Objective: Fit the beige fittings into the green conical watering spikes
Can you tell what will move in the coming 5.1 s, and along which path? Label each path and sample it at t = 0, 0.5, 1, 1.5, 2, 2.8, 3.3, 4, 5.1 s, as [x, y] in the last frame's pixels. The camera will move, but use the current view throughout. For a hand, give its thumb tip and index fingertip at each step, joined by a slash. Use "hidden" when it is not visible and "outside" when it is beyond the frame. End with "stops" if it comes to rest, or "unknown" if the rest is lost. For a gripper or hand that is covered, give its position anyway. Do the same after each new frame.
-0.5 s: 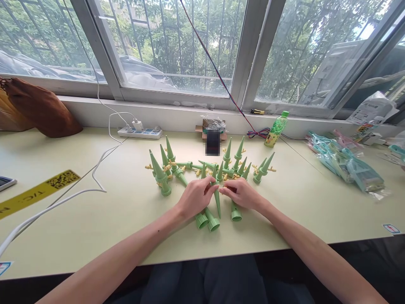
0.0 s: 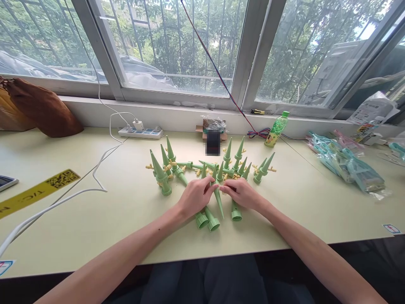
green conical watering spike: [217, 196] [217, 196] [216, 194] [217, 194] [218, 185] [189, 167] [193, 170] stops
left hand: [217, 185]/[215, 187] [217, 185]/[215, 187] [216, 184]/[215, 185] [217, 184]/[214, 186] [218, 192]/[222, 182] [197, 165]/[194, 173] [198, 169]/[194, 175] [194, 176]/[190, 170] [189, 182]/[189, 169]
right hand: [220, 186]/[228, 195] [221, 186]/[229, 196] [220, 188]/[226, 194] [220, 188]/[223, 190] [225, 179]/[228, 189] [230, 176]/[230, 188] [229, 177]/[227, 189] [228, 178]/[227, 190] [231, 175]/[230, 187]

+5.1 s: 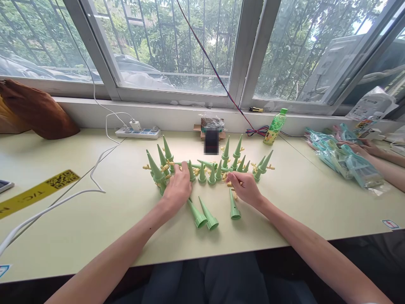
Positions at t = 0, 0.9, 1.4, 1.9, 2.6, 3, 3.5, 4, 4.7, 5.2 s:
green conical watering spike: hidden [186, 178] [205, 175] [217, 190] stops
left hand: [187, 182]/[188, 169] [191, 173]/[193, 158] [210, 180]/[212, 169] [220, 185]/[218, 176] [218, 180]/[216, 181] [215, 177]/[215, 184] [216, 176]/[215, 183] [220, 179]/[219, 186] [219, 180]/[218, 188] [218, 181]/[216, 188]
right hand: [229, 174]/[229, 186] [231, 171]/[231, 172] [230, 175]/[228, 176] [227, 180]/[228, 183] [225, 179]/[226, 183] [225, 177]/[227, 181] [230, 177]/[231, 179] [229, 179]/[229, 180] [227, 181]/[227, 182] [225, 181]/[224, 178]

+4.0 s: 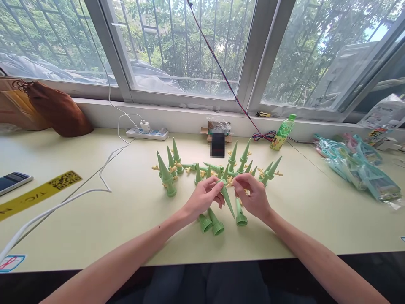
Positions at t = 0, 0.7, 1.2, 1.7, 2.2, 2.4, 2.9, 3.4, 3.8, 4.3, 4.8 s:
green conical watering spike: [225, 193] [225, 194] [224, 192] [223, 193] [222, 195] [222, 195] [223, 196] [223, 192] [223, 185] [221, 190] [220, 193]
left hand: [226, 182]/[225, 190] [226, 183]/[224, 191] [225, 184]/[222, 191] [224, 183]/[222, 192] [225, 187]/[219, 195] [225, 188]/[220, 194] [225, 190]/[223, 193] [224, 191]/[224, 194] [224, 191]/[226, 193] [223, 186]/[223, 188] [223, 187]/[223, 190]
right hand: [236, 183]/[235, 184] [233, 185]/[233, 185] [232, 184]/[230, 182] [233, 186]/[225, 180] [231, 185]/[226, 186] [230, 185]/[227, 191] [230, 185]/[232, 197] [230, 184]/[235, 198] [230, 181]/[237, 196] [229, 187]/[231, 196] [226, 191]/[230, 198]

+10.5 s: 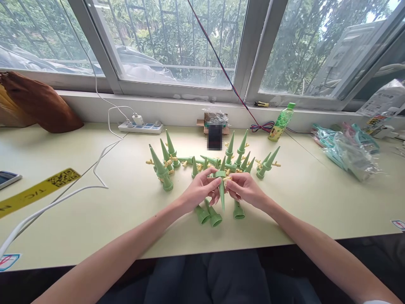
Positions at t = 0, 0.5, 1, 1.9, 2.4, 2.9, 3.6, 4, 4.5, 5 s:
green conical watering spike: [221, 187] [221, 190] [219, 192] [216, 193] [216, 194] [217, 193] [216, 189] stops
beige valve fitting: [227, 180] [226, 180] [225, 184] [221, 191] [221, 191] [222, 188] [222, 180] stops
left hand: [224, 179]/[221, 178] [223, 180]/[224, 177] [224, 183]/[221, 183] [218, 180]/[216, 183] [218, 183]/[216, 183] [219, 183]/[216, 187] [217, 178]/[213, 182] stops
right hand: [227, 181]/[230, 193] [235, 168]/[233, 181] [233, 171]/[229, 171] [230, 177]/[225, 178] [230, 174]/[223, 175] [230, 172]/[229, 178] [230, 173]/[231, 182] [226, 176]/[226, 182] [223, 180]/[223, 181] [224, 178]/[227, 186]

